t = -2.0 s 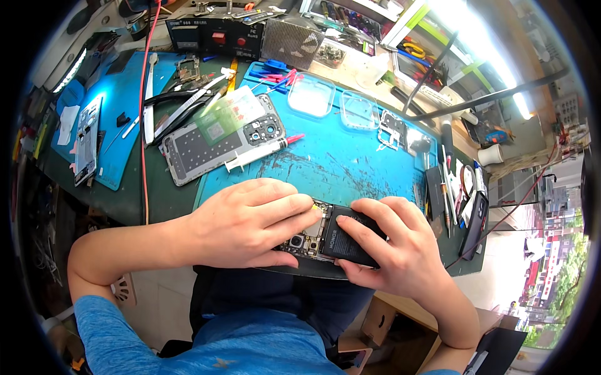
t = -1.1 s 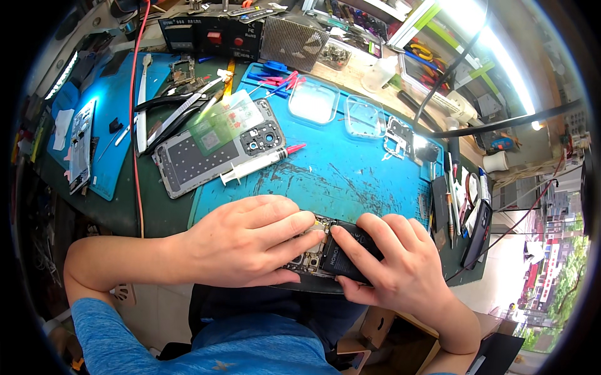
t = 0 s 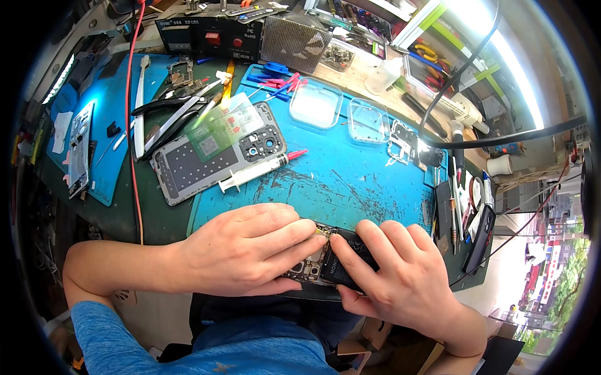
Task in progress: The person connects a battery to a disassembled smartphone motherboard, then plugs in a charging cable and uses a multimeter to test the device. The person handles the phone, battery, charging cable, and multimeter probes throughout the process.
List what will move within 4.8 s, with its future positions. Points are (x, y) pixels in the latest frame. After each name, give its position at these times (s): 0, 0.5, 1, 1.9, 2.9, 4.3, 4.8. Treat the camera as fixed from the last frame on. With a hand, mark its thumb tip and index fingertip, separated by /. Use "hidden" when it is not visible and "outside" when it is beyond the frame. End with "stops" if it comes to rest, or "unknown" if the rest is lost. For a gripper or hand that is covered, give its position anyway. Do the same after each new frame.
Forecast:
left hand: (290, 283)/(321, 242) (291, 284)/(323, 243) (290, 283)/(322, 241) (290, 282)/(320, 241) (291, 279)/(322, 241) (284, 283)/(316, 253) (303, 272)/(322, 245)
right hand: (353, 283)/(347, 238) (354, 284)/(347, 239) (351, 286)/(341, 244) (352, 286)/(340, 245) (353, 283)/(351, 248) (365, 281)/(344, 265) (356, 284)/(352, 251)

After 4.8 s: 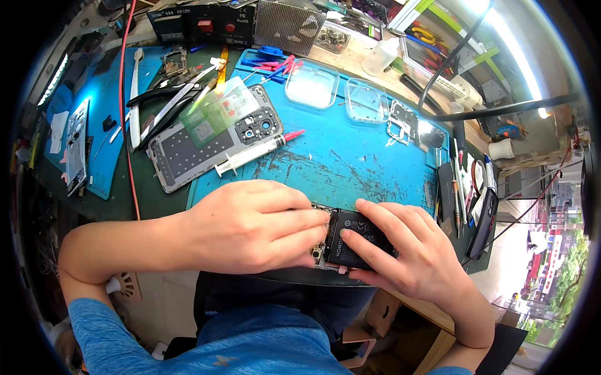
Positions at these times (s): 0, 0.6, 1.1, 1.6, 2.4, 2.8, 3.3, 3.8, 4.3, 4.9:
left hand: (303, 257)/(322, 228) (303, 246)/(322, 220) (302, 259)/(326, 225) (296, 278)/(322, 224) (296, 276)/(322, 236) (288, 270)/(312, 243) (289, 269)/(313, 245) (288, 270)/(314, 245) (291, 268)/(316, 245) (287, 267)/(321, 220)
right hand: (358, 269)/(353, 234) (355, 267)/(352, 232) (355, 266)/(353, 231) (358, 270)/(352, 234) (367, 267)/(339, 249) (366, 266)/(337, 249) (365, 267)/(336, 248) (366, 268)/(332, 249) (357, 272)/(346, 232) (357, 271)/(343, 230)

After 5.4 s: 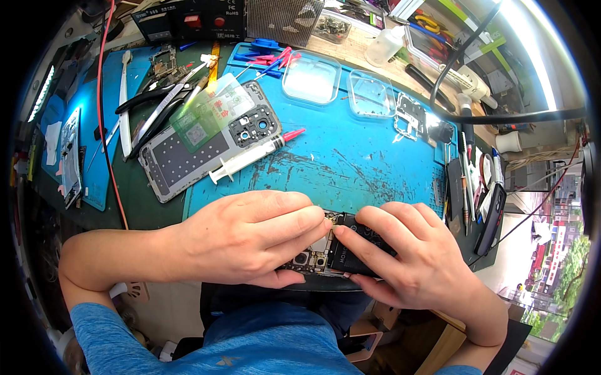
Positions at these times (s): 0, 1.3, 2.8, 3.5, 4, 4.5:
left hand: (291, 271)/(326, 225) (292, 272)/(325, 228) (278, 263)/(320, 249) (278, 259)/(315, 246) (276, 255)/(313, 245) (271, 257)/(315, 221)

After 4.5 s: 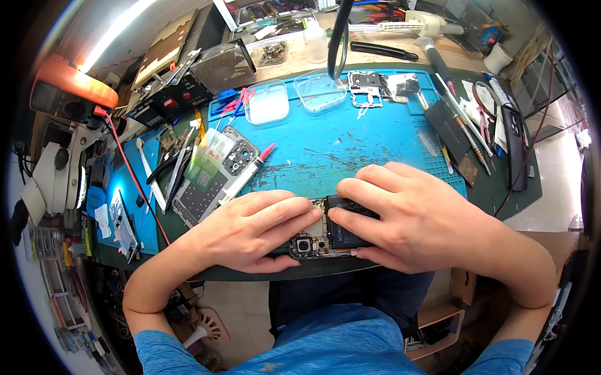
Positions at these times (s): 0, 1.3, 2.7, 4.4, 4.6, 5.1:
left hand: (293, 256)/(315, 213) (300, 256)/(324, 236) (301, 257)/(324, 210) (299, 252)/(319, 233) stops
right hand: (363, 252)/(353, 217) (367, 253)/(351, 216) (374, 248)/(359, 213) (387, 255)/(350, 200) (368, 259)/(329, 199) (351, 251)/(321, 193)

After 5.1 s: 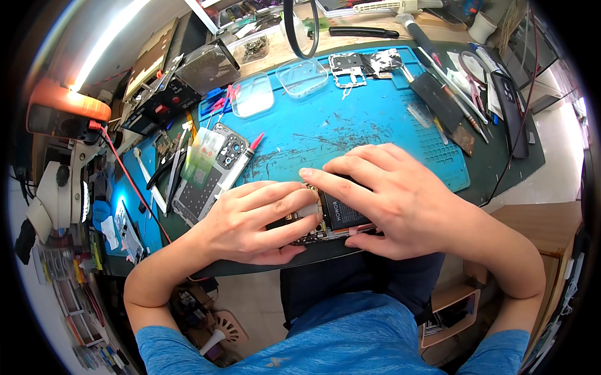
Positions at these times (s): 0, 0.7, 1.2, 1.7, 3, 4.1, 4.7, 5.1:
right hand: (352, 233)/(312, 175) (357, 229)/(304, 177) (360, 226)/(302, 175) (360, 226)/(303, 171) (359, 225)/(298, 164) stops

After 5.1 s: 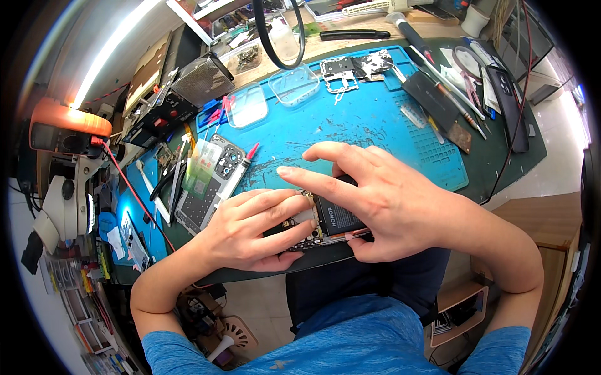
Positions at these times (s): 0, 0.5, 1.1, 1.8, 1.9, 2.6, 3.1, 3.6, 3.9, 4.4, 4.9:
opened smartphone with black battery: (331, 214) (341, 209) (343, 205) (341, 192) (340, 191) (333, 159) (331, 147) (334, 151) (335, 152) (334, 162) (322, 174)
left hand: (296, 247)/(306, 225) (295, 245)/(312, 220) (298, 243)/(310, 196) (290, 230)/(290, 167) (289, 228)/(286, 160) (276, 196)/(275, 129) (267, 175)/(274, 123) (266, 182)/(278, 130) (265, 182)/(279, 129) (275, 201)/(276, 131) (273, 209)/(280, 141)
right hand: (355, 233)/(288, 170) (412, 225)/(384, 147) (406, 216)/(388, 152) (399, 202)/(398, 161) (400, 198)/(401, 164) (448, 250)/(465, 228) (431, 254)/(447, 243) (430, 252)/(446, 239) (431, 251)/(446, 238) (410, 223)/(416, 208) (532, 80)/(513, 73)

